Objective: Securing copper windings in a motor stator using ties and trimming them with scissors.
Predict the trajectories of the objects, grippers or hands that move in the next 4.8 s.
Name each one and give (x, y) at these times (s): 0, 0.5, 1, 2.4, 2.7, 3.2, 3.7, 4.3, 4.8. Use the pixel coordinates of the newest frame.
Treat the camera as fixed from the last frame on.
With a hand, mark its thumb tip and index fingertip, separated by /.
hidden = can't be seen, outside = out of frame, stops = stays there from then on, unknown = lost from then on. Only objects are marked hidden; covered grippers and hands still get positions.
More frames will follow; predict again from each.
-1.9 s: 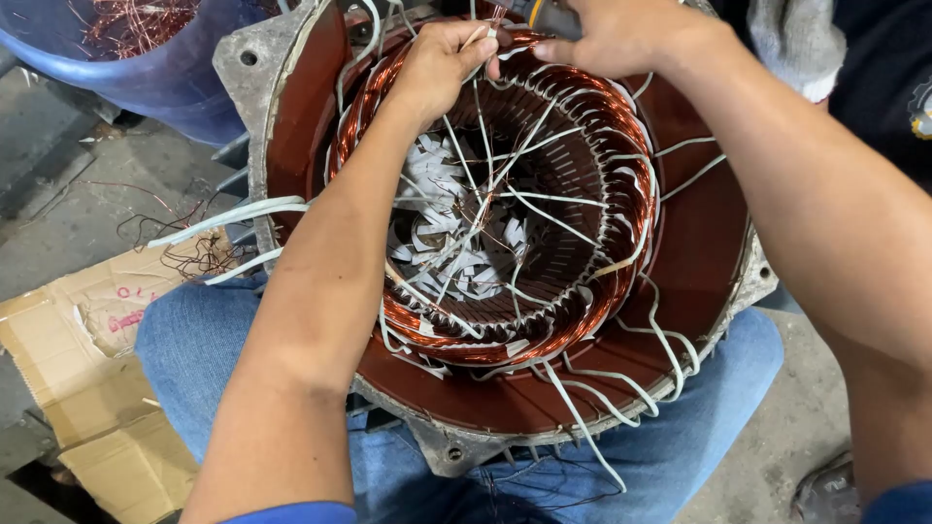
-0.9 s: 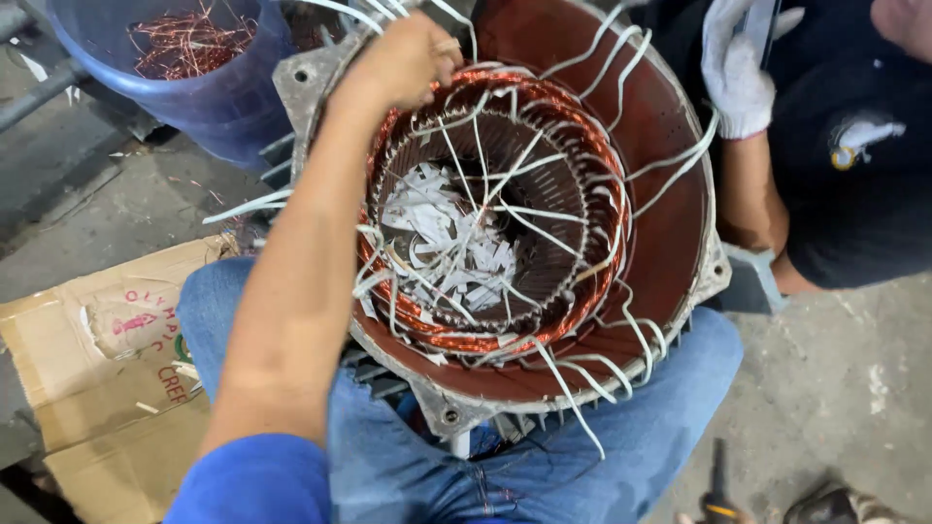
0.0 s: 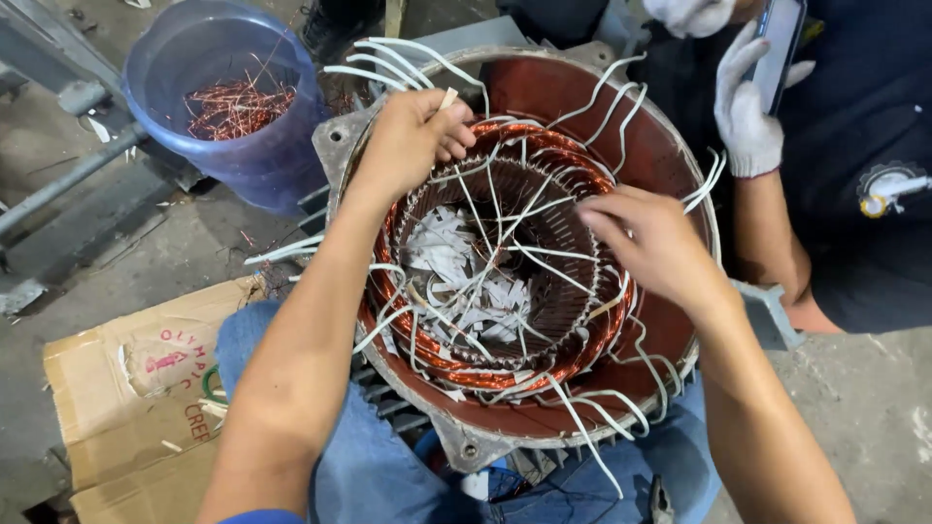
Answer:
short cream insulation sleeve: (449, 100) (477, 71) (651, 60) (593, 54) (577, 48) (567, 58) (576, 54) (570, 72) (554, 97)
white-sleeved copper lead wire: hidden hidden (594, 103) (560, 112) (556, 109) (551, 108) (552, 106) (553, 119) (540, 136)
left hand: (459, 108)/(471, 118) (490, 72)/(526, 62) (509, 89)/(516, 49) (548, 130)/(548, 141) (547, 116)/(543, 107) (546, 107)/(554, 113) (549, 104)/(557, 114) (554, 127)/(552, 115) (539, 141)/(544, 151)
right hand: (590, 226)/(582, 221) (500, 126)/(488, 115) (632, 96)/(627, 87) (574, 83)/(578, 68) (562, 75)/(570, 66) (555, 86)/(558, 75) (559, 83)/(561, 74) (555, 98)/(558, 88) (544, 119)/(545, 115)

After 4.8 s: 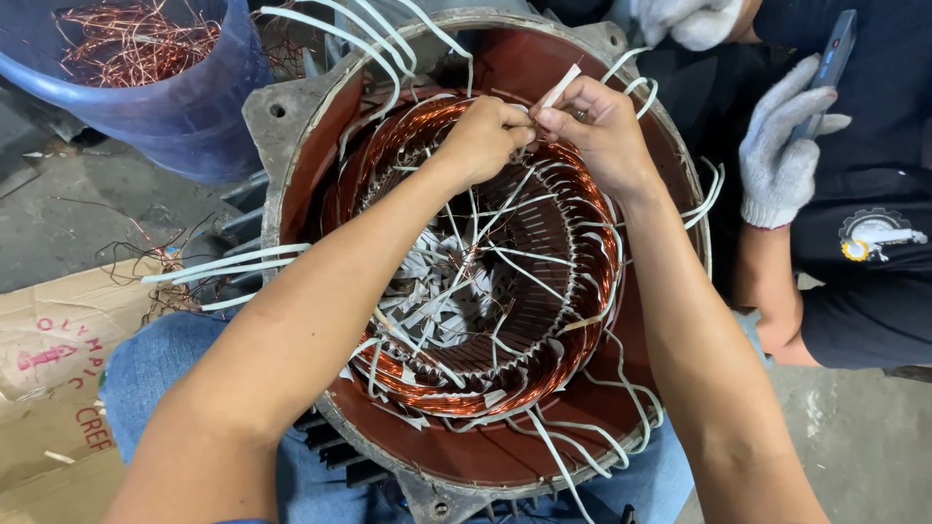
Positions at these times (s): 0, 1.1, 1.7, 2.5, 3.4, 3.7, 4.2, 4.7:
short cream insulation sleeve: (558, 90) (549, 96) (548, 84) (525, 117) (499, 135) hidden hidden hidden
white-sleeved copper lead wire: (529, 128) (526, 136) (521, 134) (511, 144) (502, 110) (510, 130) (526, 127) (529, 129)
white-sleeved copper lead wire: hidden hidden hidden hidden hidden (459, 162) (478, 150) (458, 125)
left hand: (529, 136)/(534, 148) (518, 119)/(529, 129) (514, 147)/(522, 150) (499, 163)/(520, 148) (519, 105)/(512, 120) (451, 135)/(461, 126) (467, 168)/(462, 162) (447, 123)/(462, 100)
right hand: (542, 116)/(545, 111) (535, 121)/(535, 119) (528, 116)/(527, 98) (511, 140)/(515, 135) (500, 175)/(500, 146) (508, 141)/(495, 129) (504, 129)/(494, 140) (510, 150)/(507, 134)

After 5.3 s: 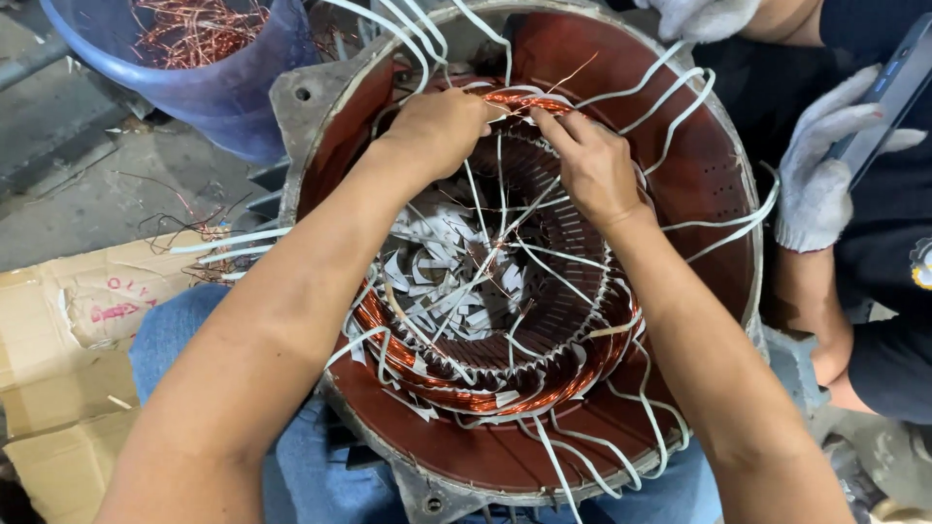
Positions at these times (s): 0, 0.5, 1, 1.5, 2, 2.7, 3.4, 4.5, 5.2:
white-sleeved copper lead wire: (530, 106) (526, 121) (524, 132) (532, 142) (530, 124) (536, 125) (537, 115) (535, 135) (541, 123)
white-sleeved copper lead wire: (495, 119) (502, 144) (504, 136) (515, 141) (500, 140) (498, 141) (517, 123) (521, 140) (519, 134)
left hand: (478, 129)/(500, 113) (480, 148)/(496, 145) (487, 128)/(468, 115) (477, 148)/(497, 140) (511, 108)/(505, 105) (518, 94)/(515, 87) (489, 114)/(494, 119) (480, 143)/(495, 141) (506, 137)/(508, 150)
right hand: (569, 138)/(542, 102) (547, 130)/(526, 113) (540, 148)/(526, 134) (533, 156)/(527, 144) (541, 140)/(538, 126) (549, 132)/(548, 113) (554, 133)/(547, 119) (546, 143)/(538, 141) (555, 141)/(553, 125)

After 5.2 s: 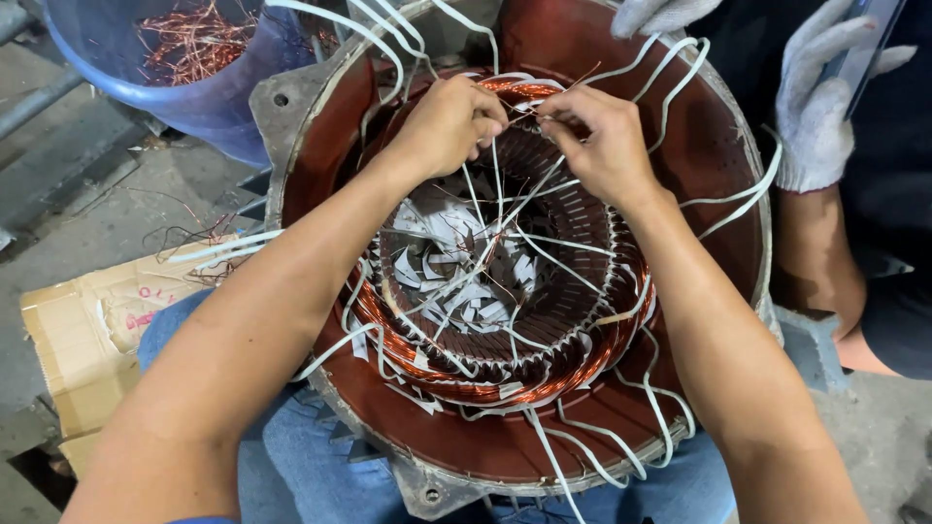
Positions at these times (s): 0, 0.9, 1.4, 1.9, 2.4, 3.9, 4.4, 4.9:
white-sleeved copper lead wire: (532, 109) (514, 117) (513, 120) (534, 117) (519, 133) (518, 143) (512, 137) (505, 136)
white-sleeved copper lead wire: (510, 122) (498, 135) (499, 131) (501, 121) (492, 138) (505, 144) (499, 138) (493, 137)
left hand: (498, 126)/(501, 140) (484, 142)/(491, 144) (478, 139)/(476, 139) (476, 130)/(501, 117) (477, 140)/(502, 136) (494, 152)/(500, 149) (502, 145)/(502, 144) (496, 149)/(490, 148)
right hand: (547, 127)/(542, 110) (528, 133)/(518, 113) (522, 133)/(517, 126) (539, 105)/(536, 90) (528, 140)/(522, 130) (522, 157)/(520, 148) (517, 153)/(511, 139) (509, 152)/(507, 149)

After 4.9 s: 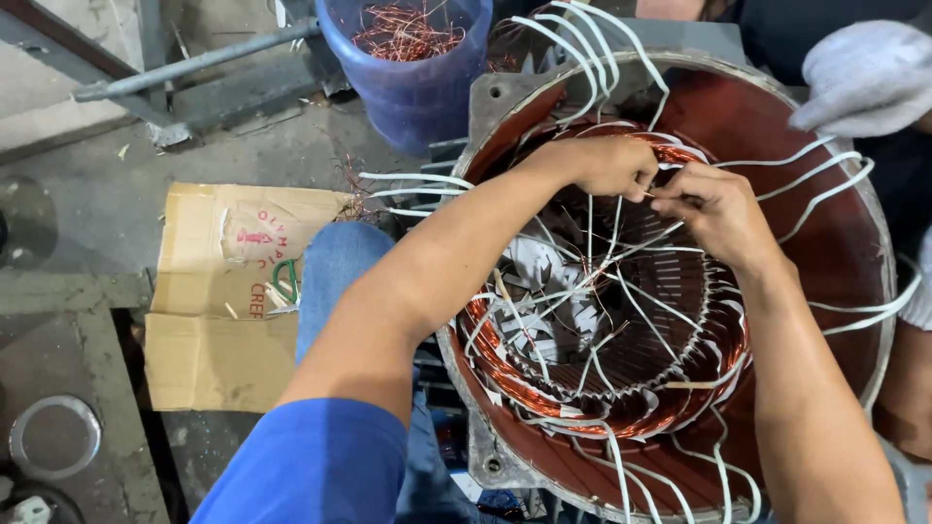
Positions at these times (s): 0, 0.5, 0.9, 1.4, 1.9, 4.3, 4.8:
green-handled scissors: (285, 291) (285, 291) (285, 291) (285, 291) (285, 291) (285, 291) (266, 301)
white-sleeved copper lead wire: (642, 191) (635, 200) (628, 196) (610, 193) (638, 204) hidden (626, 171)
left hand: (639, 202)/(633, 199) (643, 206)/(629, 209) (639, 195)/(637, 200) (622, 88)/(602, 92) (646, 204)/(635, 206) (331, 315)/(330, 319) (327, 316)/(314, 320)

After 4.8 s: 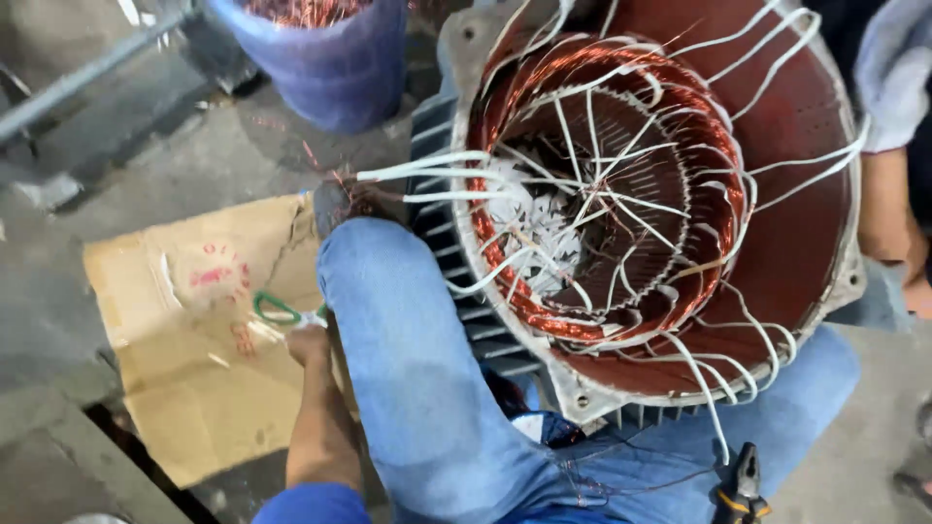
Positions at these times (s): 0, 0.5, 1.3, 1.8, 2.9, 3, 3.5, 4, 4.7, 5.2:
green-handled scissors: (296, 317) (294, 341) (288, 438) (900, 289) (808, 153) (780, 142) (751, 156) (765, 156) (706, 138) (701, 148)
white-sleeved copper lead wire: (572, 92) (572, 92) (572, 92) hidden (566, 111) (571, 123) (554, 106) (565, 119) (599, 116) (589, 119)
left hand: (311, 324)/(298, 333) (314, 382)/(312, 393) (129, 377)/(93, 331) (869, 256)/(899, 257) (586, 132)/(586, 108) (600, 132)/(601, 90) (582, 117)/(588, 110) (595, 118)/(594, 112) (611, 116)/(631, 106) (605, 118)/(616, 115)

